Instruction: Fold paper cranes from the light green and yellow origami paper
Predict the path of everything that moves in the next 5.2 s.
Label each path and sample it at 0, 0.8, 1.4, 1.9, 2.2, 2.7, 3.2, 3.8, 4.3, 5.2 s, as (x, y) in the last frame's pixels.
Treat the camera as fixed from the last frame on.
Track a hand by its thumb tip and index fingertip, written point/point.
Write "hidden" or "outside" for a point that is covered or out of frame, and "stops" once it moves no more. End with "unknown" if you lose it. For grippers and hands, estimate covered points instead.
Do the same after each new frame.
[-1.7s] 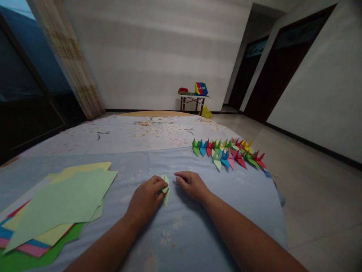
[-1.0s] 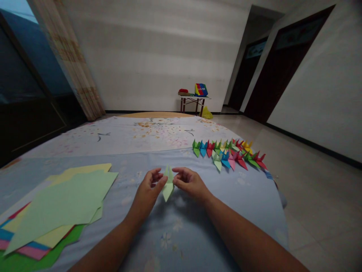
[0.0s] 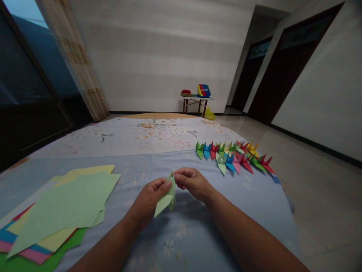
left hand: (174, 182)/(174, 188) (173, 183)/(176, 182) (173, 182)/(175, 182) (172, 181)/(175, 179) (173, 181)/(175, 181) (171, 180)/(173, 181) (172, 180)/(174, 181) (171, 180)/(172, 183) stops

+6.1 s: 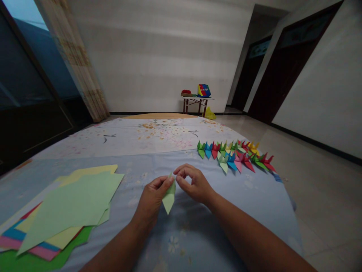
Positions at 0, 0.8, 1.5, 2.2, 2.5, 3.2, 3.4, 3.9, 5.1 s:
light green paper crane: (170, 193) (169, 194) (170, 195) (169, 195) (169, 189) (169, 184) (171, 186) (171, 186) (168, 191)
right hand: (178, 179)/(179, 182) (178, 179)/(179, 183) (176, 178)/(177, 183) (173, 183)/(176, 186) (175, 177)/(178, 182) (177, 175)/(176, 175) (177, 174)/(177, 177) (179, 174)/(177, 175) (176, 180)/(174, 181)

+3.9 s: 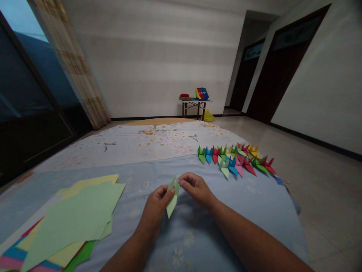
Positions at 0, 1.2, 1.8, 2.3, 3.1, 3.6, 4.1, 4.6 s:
light green paper crane: (173, 195) (171, 201) (170, 201) (170, 201) (173, 203) (171, 197) (175, 187) (177, 190)
left hand: (176, 189)/(178, 188) (176, 188)/(177, 188) (174, 187)/(173, 194) (174, 187)/(174, 190) (176, 188)/(176, 188) (172, 185)/(175, 184) (165, 184)/(163, 179) (175, 189)/(176, 186)
right hand: (180, 182)/(179, 184) (178, 189)/(176, 190) (177, 192)/(175, 193) (176, 188)/(175, 190) (175, 188)/(177, 192) (177, 184)/(178, 190) (178, 183)/(181, 185) (180, 184)/(182, 185)

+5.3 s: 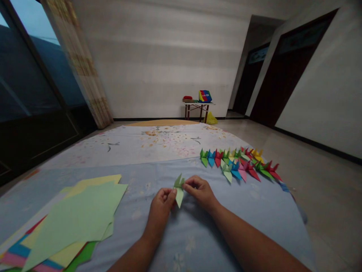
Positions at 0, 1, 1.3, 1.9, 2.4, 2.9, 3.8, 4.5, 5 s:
left hand: (177, 189)/(175, 195) (186, 197)/(184, 207) (186, 197)/(184, 209) (183, 196)/(184, 201) (184, 198)/(181, 208) (183, 197)/(181, 207) (184, 198)/(180, 207) (184, 198)/(181, 207) (183, 197)/(178, 190)
right hand: (183, 185)/(185, 187) (184, 182)/(189, 192) (186, 181)/(192, 189) (183, 184)/(189, 192) (185, 181)/(189, 189) (186, 180)/(192, 188) (186, 180)/(192, 187) (186, 179)/(191, 186) (183, 182)/(190, 192)

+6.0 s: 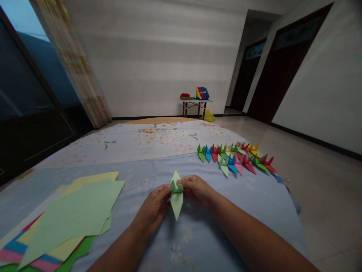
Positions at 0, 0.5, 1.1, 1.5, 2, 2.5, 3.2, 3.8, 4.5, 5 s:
light green paper crane: (176, 193) (178, 186) (180, 187) (180, 187) (173, 180) (185, 176) (203, 183) (198, 161) (194, 152) (194, 154)
left hand: (174, 186)/(180, 188) (179, 188)/(178, 199) (181, 193)/(182, 200) (181, 192)/(184, 195) (176, 186)/(177, 188) (164, 182)/(169, 183) (171, 185)/(174, 187) (173, 187)/(176, 189) (174, 187)/(177, 190) (175, 188)/(178, 191)
right hand: (178, 183)/(182, 190) (180, 177)/(185, 184) (181, 178)/(184, 184) (179, 180)/(187, 186) (180, 178)/(178, 172) (188, 174)/(186, 172) (207, 178)/(204, 174) (203, 157)/(199, 156) (198, 147)/(194, 145) (187, 164)/(183, 164)

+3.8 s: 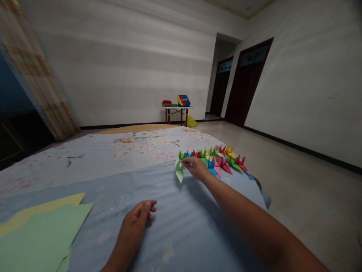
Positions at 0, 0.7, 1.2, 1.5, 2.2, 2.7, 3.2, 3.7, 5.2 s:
light green paper crane: (180, 169) (176, 160) stops
light green and yellow paper sheets: (33, 242) (33, 242) (33, 242) (33, 242) (33, 242) (33, 242) (33, 242) (33, 242) outside
left hand: (152, 202)/(156, 204) (153, 202)/(158, 205) (154, 203)/(159, 206) (158, 207)/(163, 209) (160, 214)/(166, 218) (163, 218)/(168, 220) (29, 242)/(33, 230) (46, 237)/(38, 227) (64, 199)/(63, 201)
right hand: (184, 165)/(180, 164) (179, 155)/(175, 153) (168, 175)/(163, 174) (171, 192)/(166, 188) (179, 194)/(174, 193) (178, 194)/(174, 194) stops

